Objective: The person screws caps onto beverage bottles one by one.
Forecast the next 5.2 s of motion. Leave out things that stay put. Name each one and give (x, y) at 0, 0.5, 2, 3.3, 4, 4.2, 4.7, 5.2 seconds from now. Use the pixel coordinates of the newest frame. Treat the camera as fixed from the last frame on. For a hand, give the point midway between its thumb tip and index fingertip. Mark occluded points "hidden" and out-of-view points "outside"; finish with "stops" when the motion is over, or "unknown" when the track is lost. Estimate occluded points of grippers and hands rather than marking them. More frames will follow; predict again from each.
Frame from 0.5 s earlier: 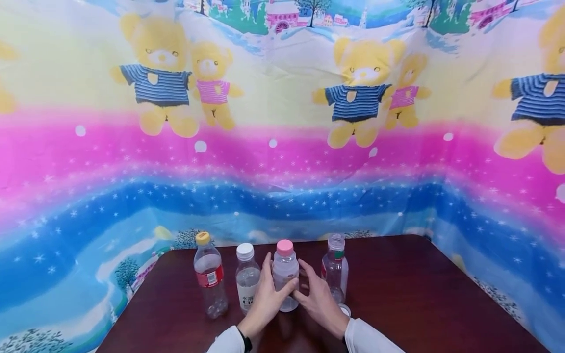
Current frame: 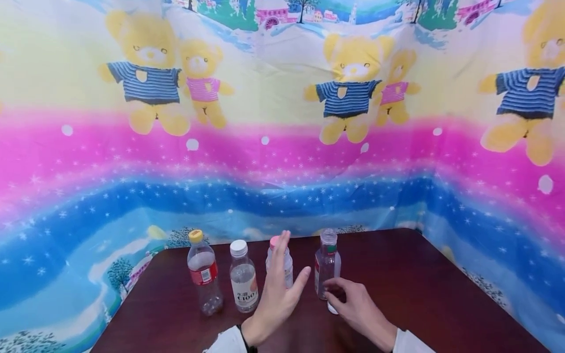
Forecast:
clear bottle with green neck band and red picture label: (328, 267) (328, 267) (278, 308) (266, 326) (272, 326) (273, 326) (278, 327) (284, 327)
white screw cap: (333, 307) (333, 307) (337, 287) (303, 311) (308, 313) (309, 312) (314, 313) (319, 310)
left hand: (300, 250) (328, 253) (285, 309) (274, 325) (279, 326) (280, 327) (286, 328) (292, 327)
right hand: (323, 293) (339, 310) (335, 289) (303, 311) (312, 312) (310, 309) (314, 314) (316, 307)

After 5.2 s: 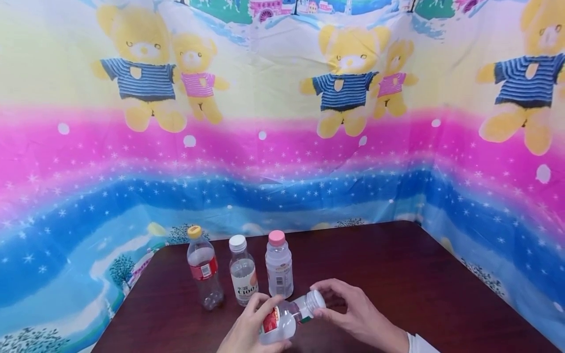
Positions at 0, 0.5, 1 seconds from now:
clear bottle with green neck band and red picture label: (282, 320) (305, 303) (320, 269)
white screw cap: (316, 303) (314, 267) (320, 236)
left hand: (289, 319) (308, 289) (319, 260)
right hand: (313, 301) (309, 303) (326, 267)

